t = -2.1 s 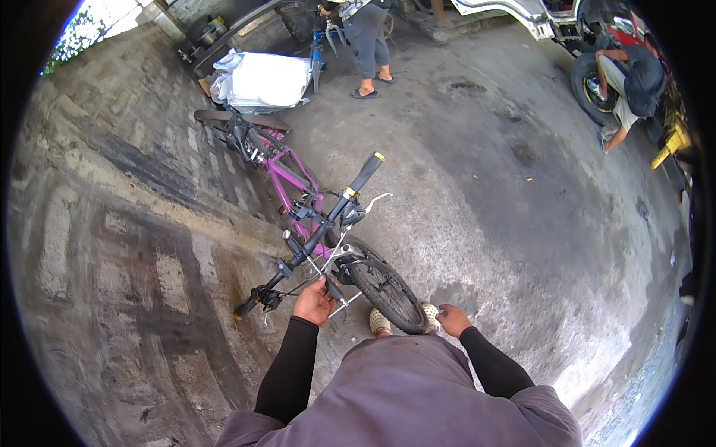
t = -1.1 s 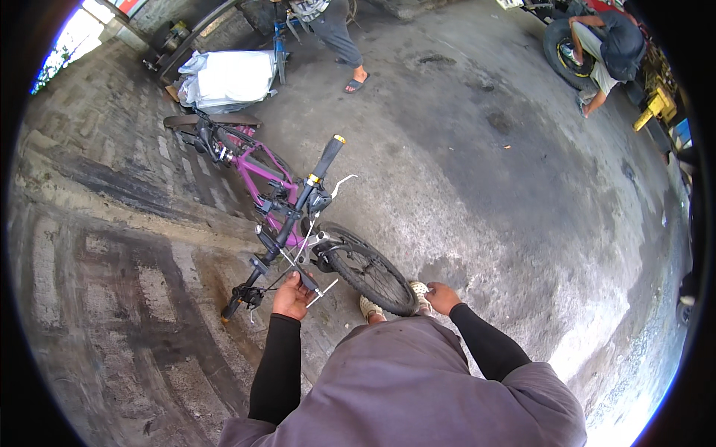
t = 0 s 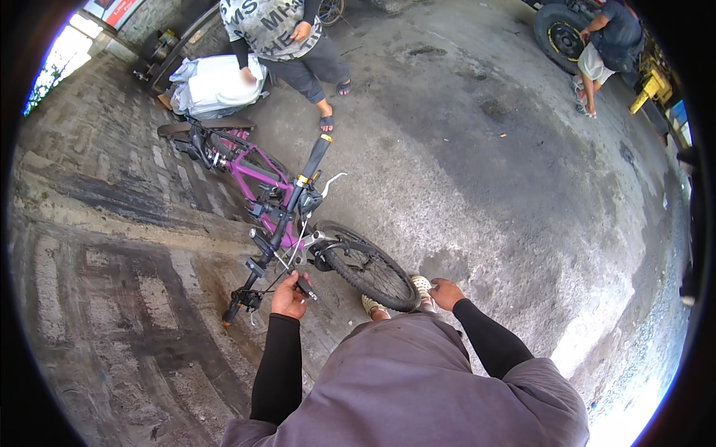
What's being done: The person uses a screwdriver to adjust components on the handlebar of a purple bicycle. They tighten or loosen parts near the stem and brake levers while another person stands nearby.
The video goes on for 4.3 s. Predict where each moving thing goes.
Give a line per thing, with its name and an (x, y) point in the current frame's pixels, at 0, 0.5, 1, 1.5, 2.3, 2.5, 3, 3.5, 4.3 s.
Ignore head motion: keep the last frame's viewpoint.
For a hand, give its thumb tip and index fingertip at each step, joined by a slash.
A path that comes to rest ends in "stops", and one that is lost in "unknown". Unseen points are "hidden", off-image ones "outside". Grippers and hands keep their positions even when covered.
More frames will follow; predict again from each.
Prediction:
T-handle screwdriver with black grip: (301, 284) (304, 279) (304, 281) (307, 282) (322, 278) (326, 277) (328, 275) stops
left hand: (292, 272)/(296, 273) (292, 272)/(298, 271) (296, 273)/(296, 271) (299, 274)/(297, 272) (314, 269)/(315, 263) (319, 267)/(320, 262) (325, 263)/(328, 261) stops
right hand: (429, 289)/(433, 281) (431, 289)/(435, 280) (432, 288)/(437, 278) (431, 287)/(434, 279) (290, 248)/(300, 247) (292, 244)/(304, 243) (294, 245)/(310, 243) (298, 240)/(313, 241) (292, 241)/(305, 236)

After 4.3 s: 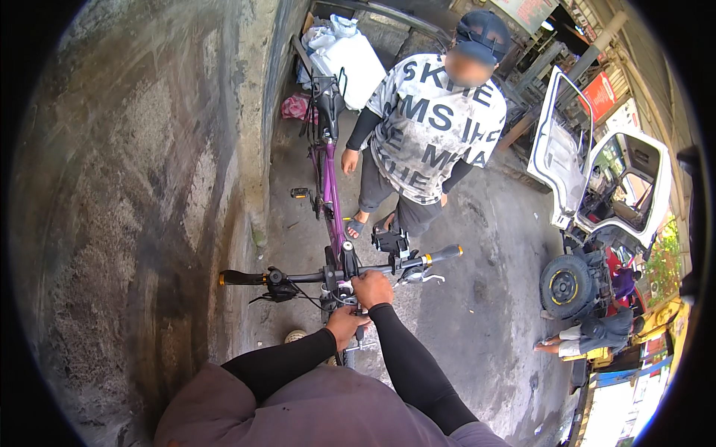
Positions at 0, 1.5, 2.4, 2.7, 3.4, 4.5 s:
T-handle screwdriver with black grip: (359, 329) (312, 329) (354, 336) (343, 328) (340, 318) (340, 316)
left hand: (368, 317)/(367, 313) (320, 333)/(318, 325) (352, 324)/(353, 325) (344, 313)/(338, 318) (344, 306)/(340, 310) (342, 306)/(337, 312)
right hand: (355, 278)/(362, 281) (431, 239)/(434, 237) (362, 366)/(366, 331) (333, 358)/(354, 326) (340, 330)/(339, 322) (336, 325)/(335, 319)

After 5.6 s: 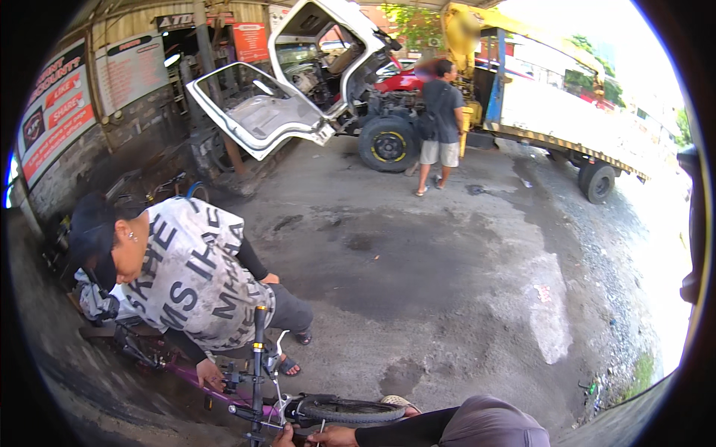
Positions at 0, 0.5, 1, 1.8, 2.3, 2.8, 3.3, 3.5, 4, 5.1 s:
T-handle screwdriver with black grip: (300, 437) (297, 437) (306, 429) (299, 435) (297, 440) outside outside (289, 446) (292, 444) (298, 439)
left hand: (287, 426)/(292, 426) (283, 431)/(286, 429) (295, 425)/(298, 424) (285, 430)/(288, 427) (284, 436)/(288, 436) (282, 438)/(286, 440) (274, 445)/(283, 442) (273, 445)/(281, 441) (276, 443)/(283, 438) (289, 431)/(288, 429)
right hand: (308, 435)/(304, 439) (316, 433)/outside (334, 431)/(326, 416) (377, 424)/(373, 401) (407, 414)/(409, 396) (432, 393)/(430, 378) (432, 383)/(429, 372) (406, 395)/(405, 387) outside/(301, 446) (327, 441)/(325, 431)

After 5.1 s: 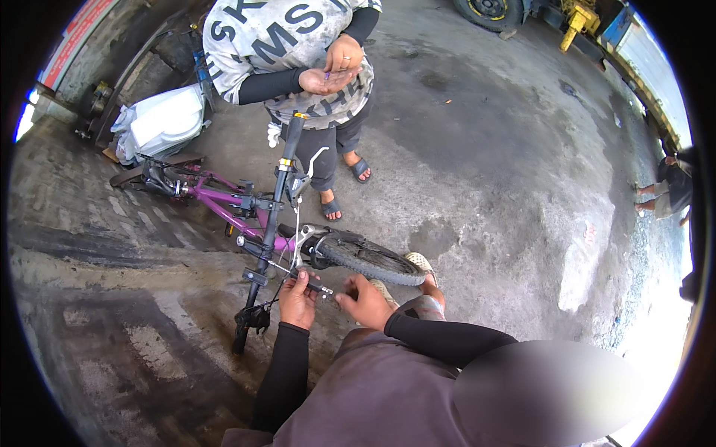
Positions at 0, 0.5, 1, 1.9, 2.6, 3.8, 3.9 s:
T-handle screwdriver with black grip: (310, 285) (308, 286) (308, 285) (310, 281) (321, 277) (324, 282) (321, 277)
right hand: (341, 296)/(343, 282) (328, 304)/(329, 284) (318, 298)/(319, 309) (335, 293)/(328, 278) (337, 291)/(336, 278) (347, 289)/(351, 280) (340, 291)/(346, 282)

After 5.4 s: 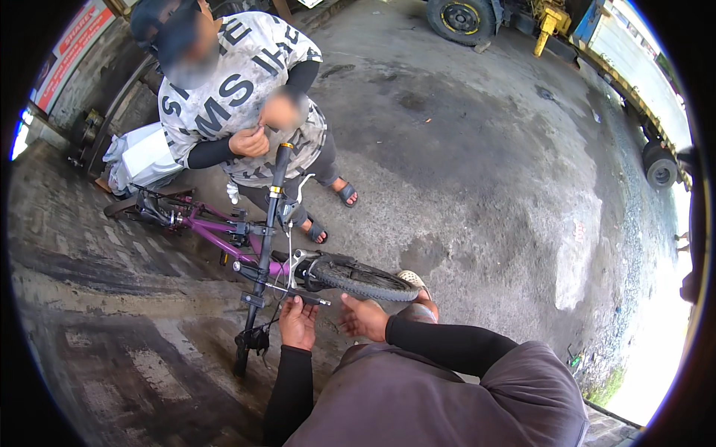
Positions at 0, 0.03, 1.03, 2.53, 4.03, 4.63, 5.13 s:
T-handle screwdriver with black grip: (303, 296) (303, 296) (303, 293) (319, 292) (321, 299) (316, 298) (322, 294)
left hand: (296, 297)/(295, 298) (296, 297)/(295, 297) (295, 294)/(294, 287) (307, 291)/(306, 286) (311, 290)/(309, 282) (309, 288)/(305, 281) (331, 297)/(326, 290)
right hand: (339, 300)/(336, 308) (338, 297)/(333, 313) (328, 291)/(315, 311) (291, 283)/(294, 276) (268, 277)/(280, 271) (268, 278)/(280, 270) (271, 265)/(282, 261)

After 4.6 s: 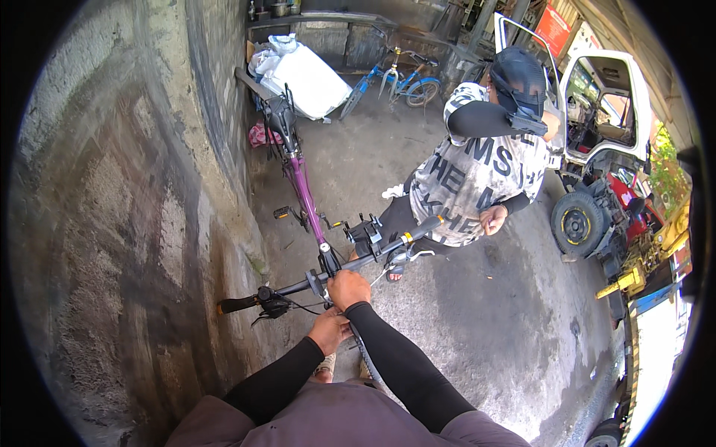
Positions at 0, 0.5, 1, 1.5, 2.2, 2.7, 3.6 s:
T-handle screwdriver with black grip: (348, 326) (347, 326) (338, 329) (326, 334) (344, 338) (359, 325) (346, 312)
left hand: (352, 316)/(352, 308) (352, 335)/(352, 327) (342, 338)/(343, 328) (333, 340)/(330, 331) (349, 340)/(343, 334) (356, 310)/(347, 307) (341, 302)/(342, 297)
right hand: (330, 279)/(341, 282) (351, 276)/(356, 281) (466, 248)/(470, 249) (488, 223)/(491, 226) (479, 225)/(483, 220) (369, 344)/(371, 319) (349, 323)/(350, 309)

